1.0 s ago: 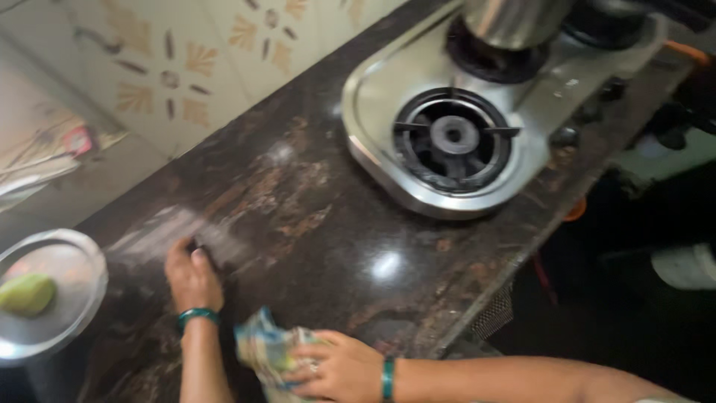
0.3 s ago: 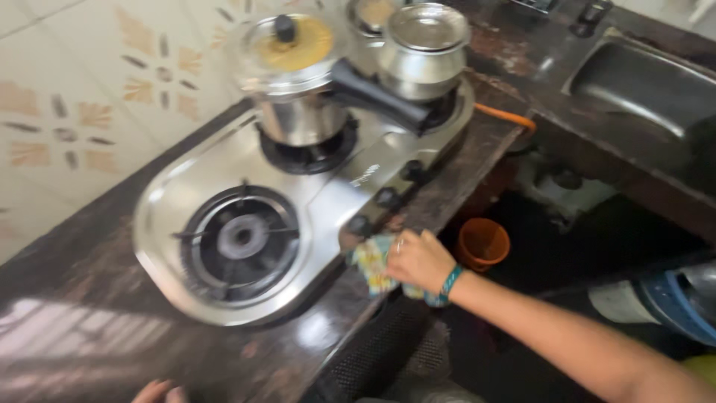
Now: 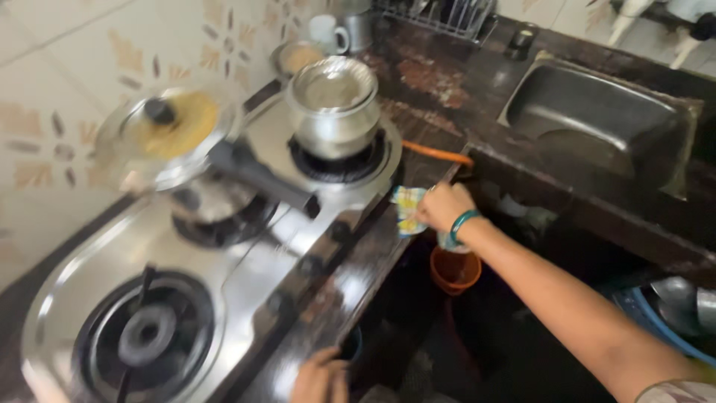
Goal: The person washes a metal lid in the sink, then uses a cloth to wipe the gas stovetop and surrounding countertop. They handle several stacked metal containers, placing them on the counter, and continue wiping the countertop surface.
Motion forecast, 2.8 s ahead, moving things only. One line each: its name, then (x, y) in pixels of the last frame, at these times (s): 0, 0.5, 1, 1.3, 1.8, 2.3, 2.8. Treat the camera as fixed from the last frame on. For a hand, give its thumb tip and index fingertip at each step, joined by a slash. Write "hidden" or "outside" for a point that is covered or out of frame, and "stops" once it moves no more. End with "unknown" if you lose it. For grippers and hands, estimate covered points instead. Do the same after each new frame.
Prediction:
blue and yellow checked cloth: (418, 213) (520, 174) (695, 246) (709, 181) (528, 90) (601, 107) (698, 80)
left hand: (337, 365)/(338, 364) (462, 217)/(465, 210) (464, 159)/(452, 134) (454, 164)/(438, 132) (454, 162)/(441, 129) (604, 90)/(606, 70) outside
right hand: (414, 215)/(427, 215) (517, 188)/(518, 180) (672, 235)/(698, 244) (687, 174)/(706, 182) (522, 99)/(525, 89) (611, 96)/(617, 88) outside

